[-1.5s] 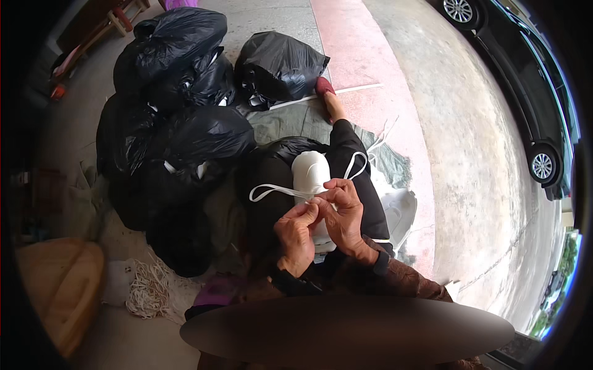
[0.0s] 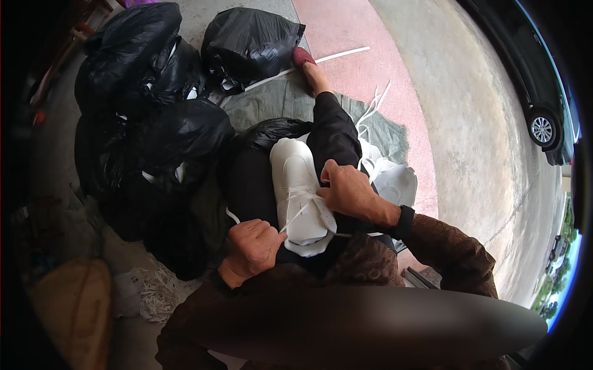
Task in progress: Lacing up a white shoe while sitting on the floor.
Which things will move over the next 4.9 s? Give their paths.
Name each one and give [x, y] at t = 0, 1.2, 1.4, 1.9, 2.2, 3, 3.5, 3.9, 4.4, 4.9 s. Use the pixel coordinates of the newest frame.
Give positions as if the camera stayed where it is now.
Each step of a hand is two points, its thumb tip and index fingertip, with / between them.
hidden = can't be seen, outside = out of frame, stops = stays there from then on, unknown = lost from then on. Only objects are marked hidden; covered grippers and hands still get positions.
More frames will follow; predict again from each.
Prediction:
white shoe upper: [301, 196] [304, 193] [299, 197] [303, 195] [302, 196] [284, 204] [298, 198] stops
white shoelace: [298, 205] [307, 212] [314, 198] [304, 195] [306, 197] [274, 202] [299, 199] [301, 196] [293, 193] [292, 195]
left hand: [286, 230]/[273, 237] [285, 196]/[279, 197] [283, 198]/[281, 198] [168, 220]/[165, 235] [203, 236]/[200, 227] [102, 252]/[103, 253] [279, 205]/[280, 202] [287, 202]/[286, 190] [278, 208]/[275, 178] [305, 264]/[301, 246]
right hand: [317, 188]/[327, 183] [333, 238]/[348, 231] [373, 195]/[386, 203] [346, 205]/[347, 201] [331, 199]/[325, 193] [319, 204]/[322, 196] [328, 209]/[328, 205] [327, 209]/[326, 205] [318, 208]/[319, 201] [322, 209]/[321, 200]

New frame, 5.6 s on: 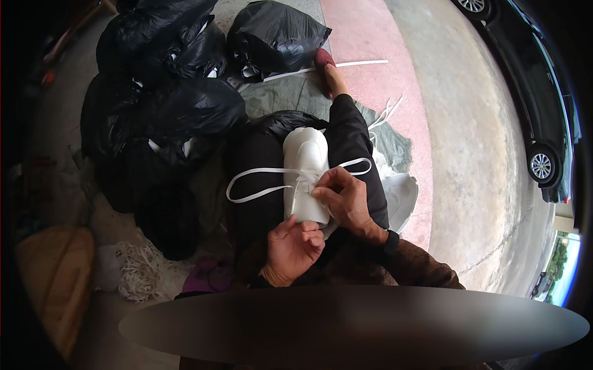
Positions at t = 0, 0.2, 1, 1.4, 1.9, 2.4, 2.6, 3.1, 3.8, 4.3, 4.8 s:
white shoe upper: [306, 179] [307, 178] [306, 181] [308, 188] [314, 184] [327, 184] [314, 185] [314, 182] [311, 180] [313, 182] [317, 183]
white shoelace: [297, 179] [299, 179] [289, 188] [318, 184] [312, 190] [288, 193] [278, 192] [310, 181] [307, 183] [311, 188] [316, 189]
left hand: [289, 214]/[303, 222] [289, 216]/[309, 223] [245, 252]/[233, 230] [297, 205]/[281, 160] [286, 197]/[276, 201] [143, 189]/[150, 189] [114, 195]/[119, 190] [300, 191]/[302, 190] [301, 191]/[301, 179] [309, 193]/[301, 176] [198, 194]/[196, 205]
right hand: [316, 194]/[322, 184] [315, 203]/[313, 192] [304, 192]/[306, 177] [419, 168]/[429, 153] [329, 198]/[336, 187] [339, 232]/[340, 230] [310, 233]/[308, 241] [320, 212]/[313, 222] [316, 212]/[314, 227] [331, 185]/[334, 183] [388, 181]/[388, 177]

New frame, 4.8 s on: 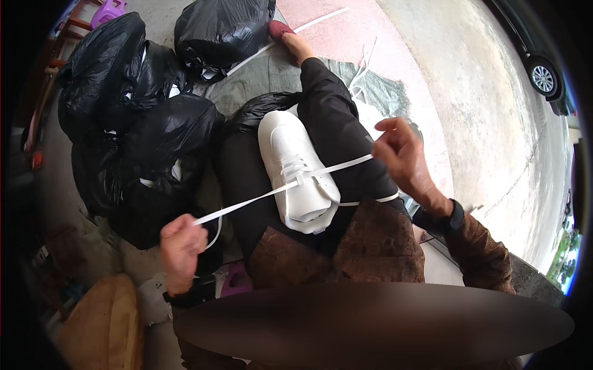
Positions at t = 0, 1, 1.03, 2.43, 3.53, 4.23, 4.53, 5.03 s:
white shoelace: [298, 179] [322, 161] [319, 161] [296, 168] [283, 174] [281, 177] [292, 193] [299, 180]
left hand: [186, 223]/[188, 234] [315, 161]/[305, 163] [311, 162]/[303, 164] [280, 184]/[275, 178] [279, 202]/[255, 169] [279, 202]/[258, 183] [323, 250]/[328, 232] [312, 232]/[309, 234]
right hand: [380, 142]/[380, 136] [317, 202]/[325, 179] [316, 203]/[325, 178] [324, 247]/[319, 245] [286, 195]/[290, 191] [283, 203]/[284, 197] [297, 282]/[299, 278] [328, 170]/[323, 159]

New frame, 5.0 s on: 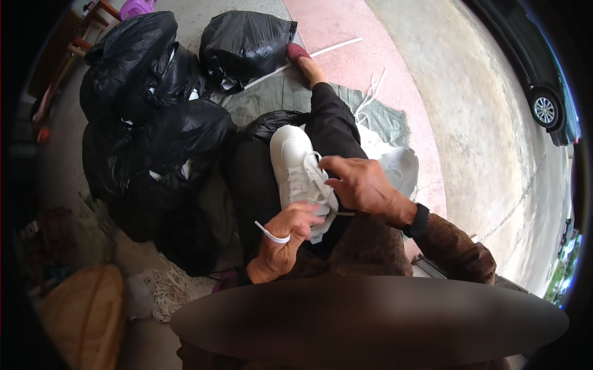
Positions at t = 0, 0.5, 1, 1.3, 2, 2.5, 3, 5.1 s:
white shoelace: [305, 184] [302, 191] [298, 191] [293, 198] [302, 187] [300, 190] [301, 184] [319, 195]
left hand: [311, 228]/[308, 233] [280, 197]/[273, 178] [127, 209]/[134, 210] [207, 207]/[211, 211] [280, 200]/[266, 195] [280, 198]/[264, 192] [283, 207]/[282, 193] [316, 243]/[309, 257]
right hand: [330, 179]/[327, 168] [338, 212]/[344, 205] [331, 190]/[329, 185] [325, 192]/[317, 181] [334, 196]/[328, 187] [333, 196]/[328, 186] [334, 197]/[331, 188] [395, 163]/[396, 167]

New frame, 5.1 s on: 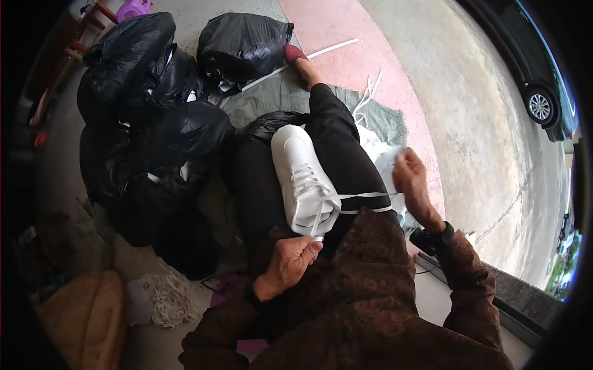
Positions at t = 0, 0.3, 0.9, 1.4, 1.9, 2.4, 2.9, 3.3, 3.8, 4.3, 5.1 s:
white shoelace: [319, 194] [301, 191] [303, 196] [304, 193] [300, 196] [303, 187] [305, 187] [309, 178] [304, 176] [298, 190] [297, 196]
left hand: [318, 242]/[311, 256] [315, 242]/[307, 258] [287, 225]/[275, 221] [164, 177]/[169, 196] [277, 219]/[279, 214] [284, 220]/[287, 215] [289, 215]/[291, 206] [305, 212]/[304, 202] [307, 209]/[301, 206] [289, 221]/[293, 223] [303, 226]/[304, 218]
right hand: [393, 160]/[394, 164] [315, 193]/[308, 184] [338, 210]/[341, 206] [343, 204]/[340, 199] [327, 217]/[329, 213] [334, 211]/[331, 201] [334, 206]/[335, 198] [340, 192]/[336, 187] [337, 189]/[336, 186] [331, 202]/[329, 195] [305, 224]/[308, 214]

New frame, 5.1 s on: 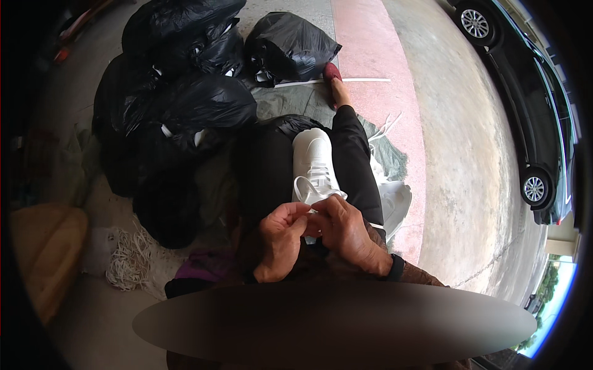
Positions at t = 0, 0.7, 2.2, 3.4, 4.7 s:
white shoelace: [314, 190] [329, 194] [316, 194] hidden hidden
white shoe upper: [396, 203] [396, 203] [396, 203] [326, 194] [294, 174]
left hand: [311, 218]/[313, 211] [295, 249]/[292, 245] [291, 212]/[289, 206] [339, 210]/[328, 191] [274, 209]/[279, 189]
right hand: [313, 217]/[319, 209] [357, 216]/[354, 226] [293, 238]/[297, 230] [340, 265]/[353, 238] [304, 215]/[322, 192]

